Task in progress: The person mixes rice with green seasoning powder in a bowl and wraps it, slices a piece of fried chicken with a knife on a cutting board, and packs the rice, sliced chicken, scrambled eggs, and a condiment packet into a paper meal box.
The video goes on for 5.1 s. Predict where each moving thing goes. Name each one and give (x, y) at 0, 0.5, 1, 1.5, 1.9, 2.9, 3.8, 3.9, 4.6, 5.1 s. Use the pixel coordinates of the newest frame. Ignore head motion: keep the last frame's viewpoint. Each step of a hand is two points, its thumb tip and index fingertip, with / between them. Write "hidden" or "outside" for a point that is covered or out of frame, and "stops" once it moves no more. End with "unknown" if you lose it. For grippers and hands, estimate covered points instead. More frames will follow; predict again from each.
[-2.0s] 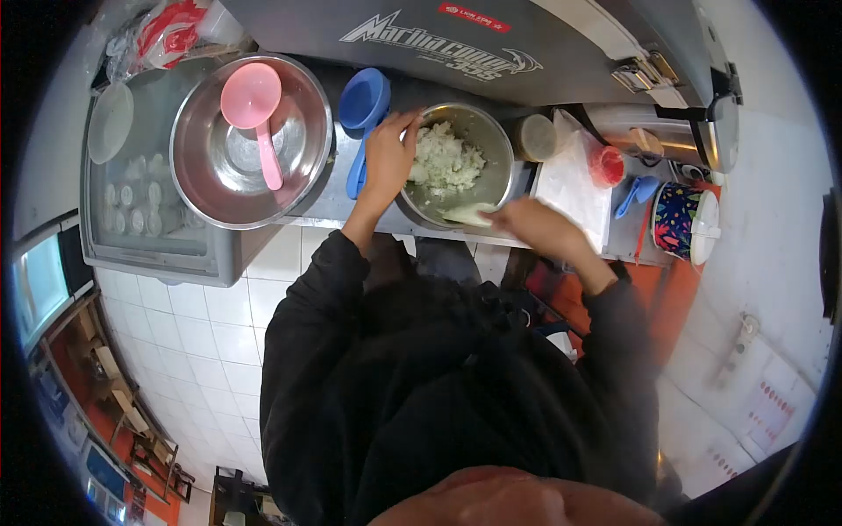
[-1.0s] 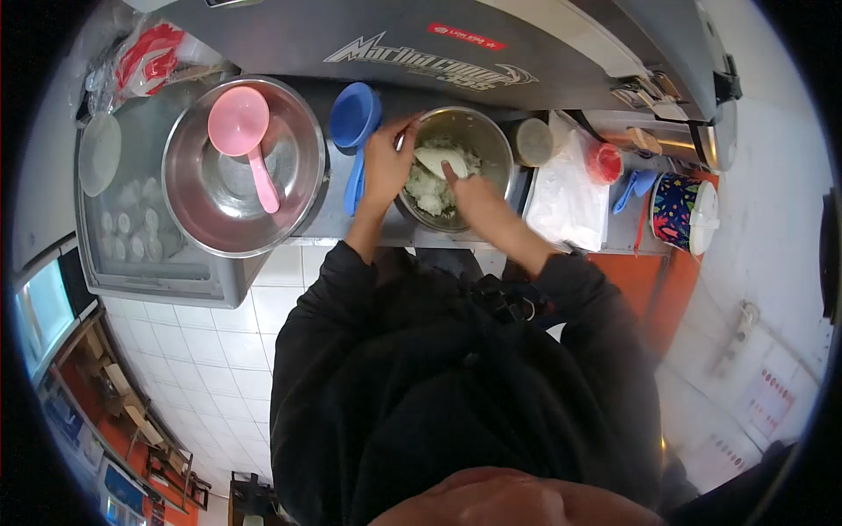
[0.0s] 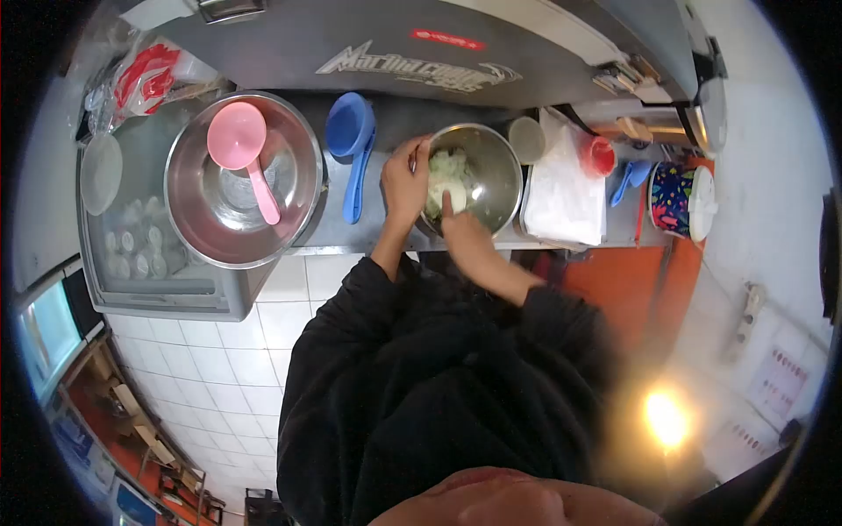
small steel mixing bowl: (468, 181) (467, 180) (468, 183) (460, 187) (460, 189) (458, 173) stops
white rice paddle: (449, 200) (460, 215) (461, 194) (449, 202) (451, 186) (448, 191) (476, 139) (479, 165) (489, 170) (484, 164)
large blue plastic scoop: (350, 131) (350, 131) (350, 131) (350, 131) (350, 131) (349, 130) (357, 115) (357, 124) (400, 120) (455, 144)
green seasoned rice: (446, 179) (450, 179) (458, 168) (447, 190) (447, 191) (437, 182) (441, 170) (444, 175) (451, 174) (472, 144)
left hand: (424, 144)/(425, 140) (424, 141)/(426, 134) (427, 133)/(426, 125) (443, 132)/(441, 124) (448, 133)/(444, 125) (367, 180)/(349, 174) (401, 160)/(389, 148) (403, 159)/(390, 149) (399, 161)/(382, 156) (445, 189)/(432, 195)
right hand: (455, 220)/(452, 190) (480, 223)/(464, 201) (486, 208)/(479, 201) (463, 225)/(449, 200) (473, 187)/(471, 186) (472, 207)/(464, 197) (493, 132)/(487, 128) (493, 158)/(490, 154) (503, 170)/(497, 160) (507, 155)/(508, 141)

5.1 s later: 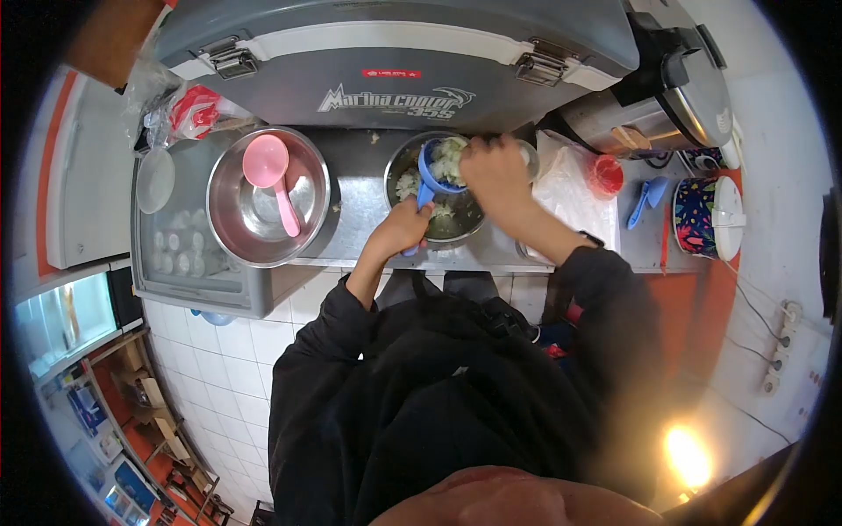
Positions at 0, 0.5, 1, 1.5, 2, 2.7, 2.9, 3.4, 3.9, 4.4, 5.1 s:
small steel mixing bowl: (438, 191) (438, 191) (438, 191) (440, 198) (452, 204) (433, 190) (433, 190) (433, 190) (433, 190) (432, 187) (443, 209)
white rice paddle: (463, 181) (449, 173) (479, 172) (432, 187) (454, 206) (469, 175) (467, 154) (433, 176) (441, 171) (460, 176) (467, 179)
large blue plastic scoop: (443, 167) (417, 172) (389, 170) (369, 161) (403, 173) (390, 153) (420, 168) (425, 185) (423, 171) (357, 168) (407, 170)
green seasoned rice: (449, 163) (418, 171) (389, 169) (370, 158) (403, 171) (391, 153) (437, 168) (445, 180) (417, 166) (356, 164) (408, 170)
left hand: (430, 205)/(422, 213) (413, 203)/(417, 218) (395, 215)/(388, 214) (397, 197)/(389, 186) (408, 207)/(406, 200) (386, 193)/(385, 197) (413, 209)/(405, 211) (429, 217)/(427, 223) (424, 210)/(424, 217) (395, 200)/(382, 194) (404, 204)/(402, 189)
right hand: (477, 169)/(478, 156) (483, 215)/(470, 180) (507, 195)/(495, 170) (470, 195)/(446, 185) (476, 211)/(471, 201) (498, 184)/(489, 171) (490, 187)/(491, 159) (454, 226)/(447, 190) (465, 230)/(447, 190) (480, 194)/(476, 180) (485, 178)/(472, 168)

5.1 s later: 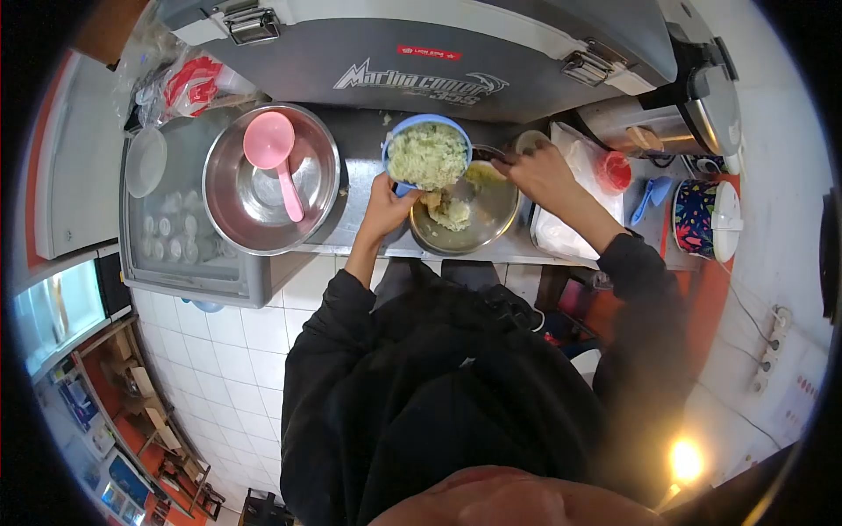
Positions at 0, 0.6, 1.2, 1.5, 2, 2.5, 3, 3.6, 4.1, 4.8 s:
small steel mixing bowl: (464, 199) (462, 190) (451, 181) (451, 181) (451, 181) (448, 179) (457, 186) (451, 189) (444, 174) (444, 174)
white rice paddle: (488, 168) (455, 196) (477, 165) (461, 166) (478, 179) (454, 177) (485, 164) (445, 199) (467, 164) (467, 163)
large blue plastic scoop: (426, 155) (399, 150) (440, 162) (445, 169) (379, 145) (388, 141) (420, 155) (382, 160) (400, 160) (358, 155)
green seasoned rice: (428, 155) (398, 148) (449, 158) (447, 161) (380, 140) (389, 139) (423, 159) (384, 157) (407, 158) (358, 152)
left hand: (423, 191)/(420, 175) (414, 186)/(408, 182) (432, 207)/(425, 213) (444, 214)/(439, 221) (390, 191)/(392, 198) (401, 176)/(396, 173) (410, 190)/(410, 174) (399, 194)/(396, 190) (404, 204)/(402, 202) (392, 190)/(381, 186)
right hand: (507, 169)/(494, 157) (477, 210)/(472, 197) (498, 210)/(501, 175) (480, 231)/(470, 190) (508, 224)/(500, 191) (493, 196)/(467, 180) (513, 167)/(505, 158) (468, 207)/(457, 198) (488, 203)/(491, 170) (492, 195)/(478, 169)

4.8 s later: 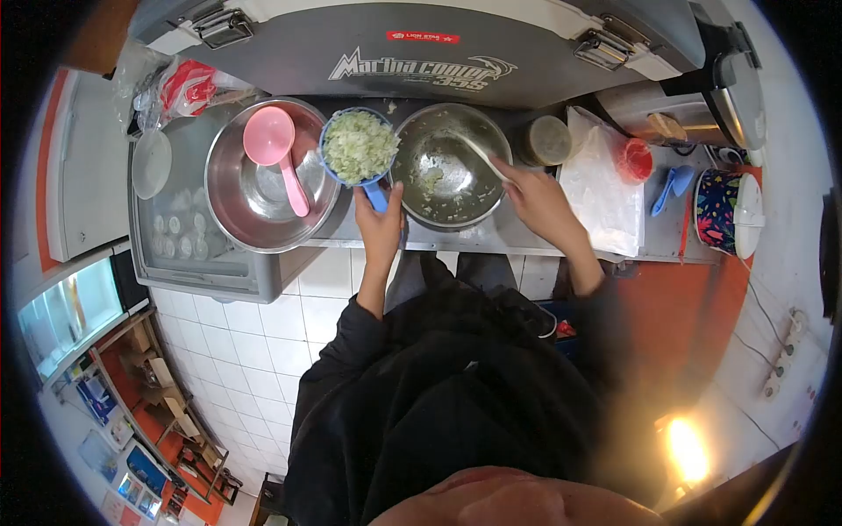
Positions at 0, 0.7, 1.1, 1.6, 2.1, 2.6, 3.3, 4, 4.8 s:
small steel mixing bowl: (451, 166) (470, 179) (472, 178) (467, 163) stops
white rice paddle: (478, 151) (503, 165) (470, 189) (468, 153) (417, 150) (523, 188) (542, 181) stops
large blue plastic scoop: (359, 149) (431, 160) (427, 156) (383, 145) (393, 154) (445, 158) (617, 186) (602, 187) (485, 152)
green seasoned rice: (359, 145) (438, 167) (432, 160) (387, 141) (390, 148) (454, 153) (614, 183) (610, 184) (605, 186)
left hand: (396, 184)/(385, 180) (413, 192)/(413, 168) (415, 189)/(413, 172) (391, 181)/(389, 180) (406, 195)/(406, 197) (465, 207)/(484, 220) (587, 217)/(589, 190) (581, 223)/(580, 190) (546, 242)/(541, 238)
right hand: (503, 188)/(487, 160) (535, 176)/(529, 162) (494, 199)/(484, 191) (501, 187)/(493, 170) (455, 211)/(445, 178) (501, 215)/(493, 189) (638, 212)/(646, 194) (631, 214)/(631, 189) (547, 186)/(556, 137)

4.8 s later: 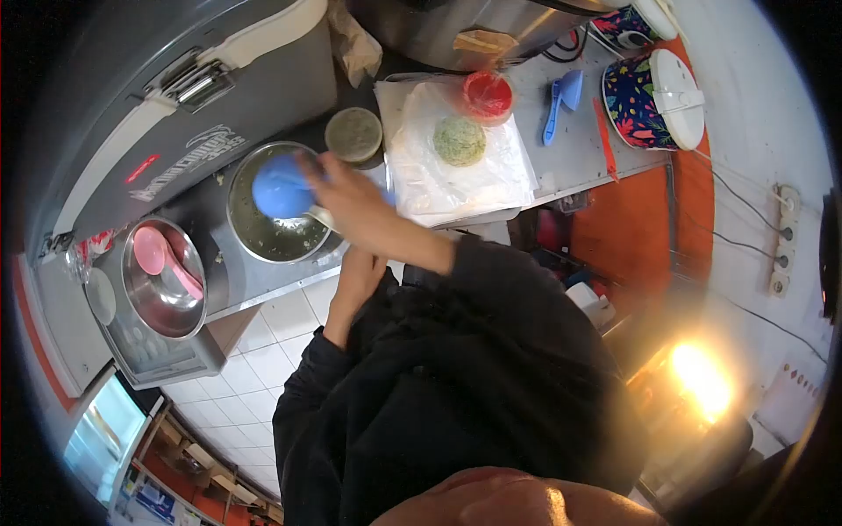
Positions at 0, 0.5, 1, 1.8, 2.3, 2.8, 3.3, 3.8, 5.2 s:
white rice paddle: (320, 214) (274, 210) (265, 214) (257, 231) stops
white wrapping paper sheet: (458, 150) (458, 150) (458, 150) (459, 146) (453, 155) (455, 163) (463, 166) (466, 153) (465, 152)
red plastic cup: (485, 96) (486, 97) (548, 97) stops
left hand: (386, 242)/(382, 239) (285, 233)/(282, 224) (274, 209)/(266, 205) (454, 93)/(448, 68) (471, 106)/(470, 97) (467, 112)/(457, 112) (495, 139)/(492, 114) (491, 159)/(465, 144) (443, 190)/(450, 170)
right hand: (335, 197)/(301, 152) (507, 94)/(514, 80) (565, 94)/(571, 83) (486, 108)/(480, 88) (497, 104)/(502, 96) (508, 144)/(502, 137) (511, 195)/(502, 179) (487, 126)/(489, 119) (503, 141)/(488, 133)

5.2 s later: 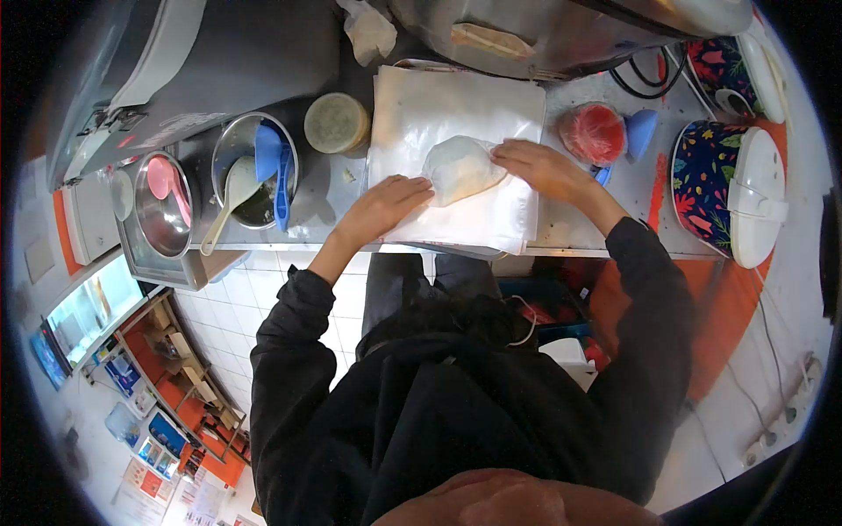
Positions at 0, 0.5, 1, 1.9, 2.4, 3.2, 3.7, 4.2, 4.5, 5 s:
white wrapping paper sheet: (462, 170) (463, 207) (393, 374) (382, 506) (425, 505) (465, 482) stops
left hand: (415, 208)/(430, 188) (435, 189)/(439, 179) (398, 376)/(406, 363) (381, 503)/(394, 498) (416, 505)/(430, 505) outside unknown
right hand: (512, 171)/(495, 156) (485, 209)/(482, 187) (393, 371)/(405, 371) (377, 515)/(382, 510) (428, 497)/(433, 497) outside unknown

